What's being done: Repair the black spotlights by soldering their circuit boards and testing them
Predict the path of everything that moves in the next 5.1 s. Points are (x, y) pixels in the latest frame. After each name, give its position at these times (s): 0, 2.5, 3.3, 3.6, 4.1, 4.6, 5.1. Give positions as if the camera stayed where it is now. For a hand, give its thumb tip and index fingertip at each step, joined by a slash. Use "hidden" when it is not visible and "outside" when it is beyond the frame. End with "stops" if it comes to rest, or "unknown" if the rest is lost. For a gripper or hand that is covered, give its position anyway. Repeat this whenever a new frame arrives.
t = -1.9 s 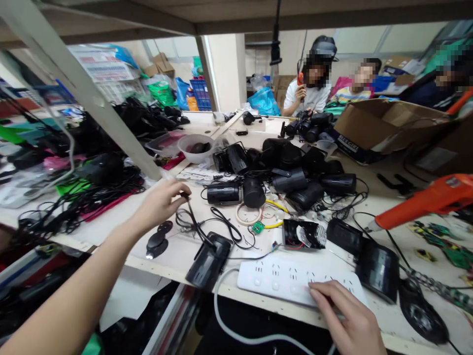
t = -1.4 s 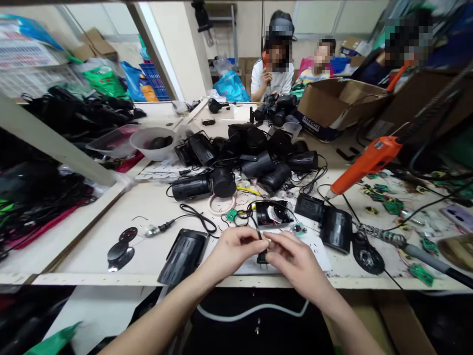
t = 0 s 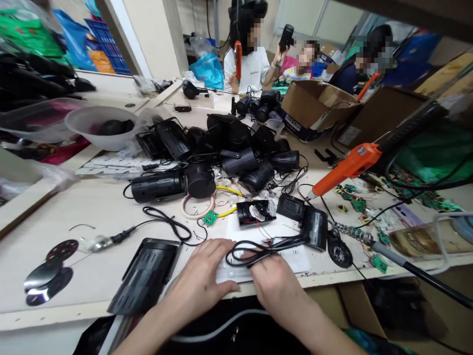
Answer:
black power cord with plug: (255, 251) (178, 210) (172, 215) stops
open black spotlight housing: (256, 212) (256, 212) (243, 218) (252, 217) (260, 212) (257, 214) (256, 214)
green circuit board with wired lamp module: (236, 236) (236, 236) (236, 236) (236, 236) (236, 236) (235, 232) (249, 255)
right hand: (258, 265)/(240, 256) (144, 243)/(155, 240) (249, 217)/(245, 211) (258, 206)/(262, 212) (279, 228)/(277, 232) (272, 218)/(267, 222) (280, 235)/(277, 236)

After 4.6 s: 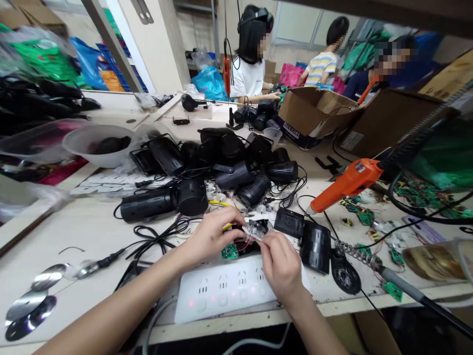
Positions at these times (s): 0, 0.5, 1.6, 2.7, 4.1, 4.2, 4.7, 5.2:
open black spotlight housing: (250, 237) (251, 234) (239, 241) (240, 242) (238, 239) (236, 241) (241, 237) (240, 235)
green circuit board with wired lamp module: (230, 251) (243, 278) (263, 266) (260, 268) (259, 263) (258, 262) (260, 258) (258, 256)
left hand: (243, 231)/(243, 227) (230, 239)/(243, 224) (239, 257)/(235, 224) (245, 262)/(234, 224) (248, 258)/(230, 224) (247, 259)/(230, 225) (248, 259)/(242, 222) (248, 256)/(240, 220)
right hand: (266, 242)/(259, 247) (275, 261)/(271, 263) (256, 239)/(265, 241) (255, 239)/(259, 243) (255, 237)/(257, 242) (255, 237)/(254, 240) (256, 233)/(252, 236) (254, 232)/(253, 238)

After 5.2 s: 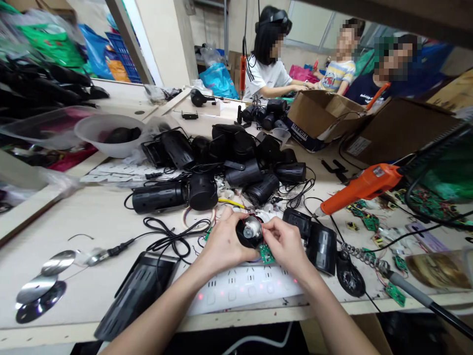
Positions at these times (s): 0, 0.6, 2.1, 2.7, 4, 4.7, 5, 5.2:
open black spotlight housing: (249, 232) (249, 233) (257, 239) (263, 237) (257, 237) (259, 232) (260, 227) (260, 227)
left hand: (258, 252)/(249, 217) (261, 256)/(249, 224) (263, 259)/(255, 229) (274, 264)/(257, 225) (270, 257)/(260, 220) (259, 247)/(265, 217) (254, 246)/(255, 213) (239, 235)/(239, 220)
right hand: (264, 229)/(263, 235) (265, 230)/(263, 238) (265, 232)/(264, 236) (269, 234)/(270, 239) (274, 232)/(266, 232) (280, 233)/(269, 232) (281, 236)/(269, 231) (292, 243)/(283, 243)

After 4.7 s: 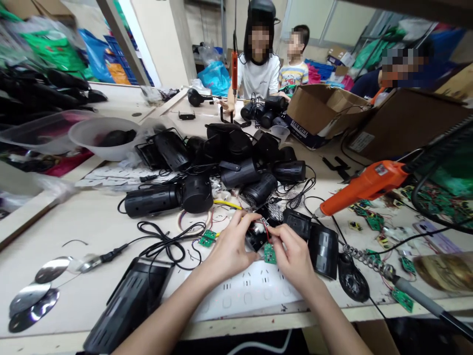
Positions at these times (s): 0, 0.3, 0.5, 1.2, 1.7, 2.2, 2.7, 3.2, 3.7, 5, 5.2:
black power cord with plug: (155, 252) (155, 252) (155, 252) (234, 257) (204, 274) (200, 272) (208, 285) (204, 316) (196, 317) (194, 332) (193, 333)
green circuit board with wired lamp module: (270, 254) (270, 257) (271, 257) (271, 260) (267, 243) (264, 249) (262, 254) (261, 255) (252, 251) hidden hidden
left hand: (256, 252)/(262, 220) (250, 251)/(252, 215) (234, 239)/(234, 223) (226, 251)/(228, 261) (222, 229)/(226, 231) (234, 236)/(246, 229) (244, 254)/(244, 250) (242, 239)/(239, 239) (252, 239)/(252, 241) (241, 255)/(250, 253) (242, 253)/(248, 255)
right hand: (277, 237)/(266, 235) (279, 239)/(267, 234) (290, 247)/(281, 247) (270, 272)/(264, 260) (276, 244)/(256, 238) (272, 234)/(261, 230) (272, 241)/(268, 244) (272, 257)/(262, 259) (266, 250)/(252, 252) (267, 256)/(249, 250) (260, 285)/(245, 266)

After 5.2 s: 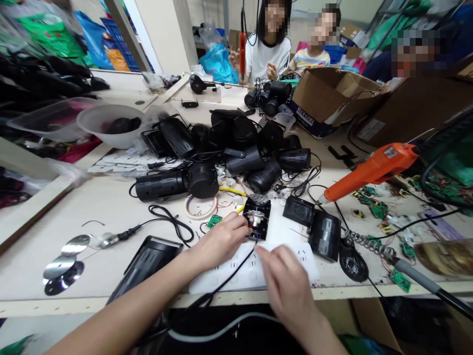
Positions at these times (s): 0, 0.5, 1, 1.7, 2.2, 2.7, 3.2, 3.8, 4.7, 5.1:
black power cord with plug: (203, 299) (216, 304) (255, 299) (263, 301) (264, 287) (266, 304) (267, 295) stops
left hand: (246, 234)/(252, 236) (246, 237)/(253, 237) (244, 240)/(253, 232) (247, 239)/(255, 237) (250, 239)/(254, 242) (249, 237)/(254, 240) (246, 235)/(251, 237) (235, 235)/(250, 230) (240, 235)/(247, 234) (244, 235)/(248, 233)
right hand: (263, 262)/(249, 244) (242, 269)/(243, 272) (271, 232)/(265, 233) (278, 251)/(268, 249) (265, 237)/(261, 242) (270, 247)/(259, 239) (261, 244)/(257, 243) (255, 218)/(243, 211) (278, 223)/(269, 214) (332, 259)/(324, 217)

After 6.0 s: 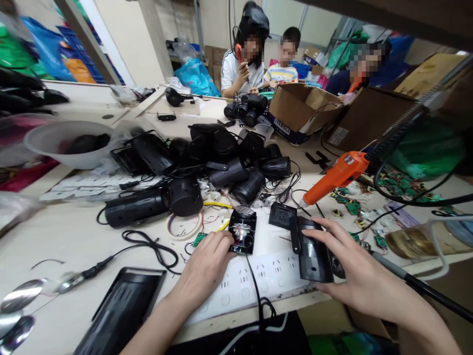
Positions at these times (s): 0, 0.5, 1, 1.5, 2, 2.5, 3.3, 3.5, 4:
open black spotlight housing: (242, 232) (241, 235) (234, 238) (236, 238) (232, 244) (232, 243) (233, 238) stops
black spotlight cover with bracket: (313, 250) (257, 219) (245, 230) (249, 222) (243, 232) (244, 230) stops
left hand: (230, 250)/(234, 247) (228, 255)/(221, 225) (231, 256)/(230, 225) (233, 255)/(232, 225) (234, 254)/(234, 227) (235, 254)/(236, 228) (236, 254)/(233, 228) (235, 253)/(232, 227) (249, 255)/(234, 218)
right hand: (324, 276)/(302, 233) (259, 245)/(252, 204) (250, 252)/(241, 216) (251, 242)/(249, 204) (245, 256)/(237, 219) (245, 257)/(239, 218) (250, 258)/(246, 212) stops

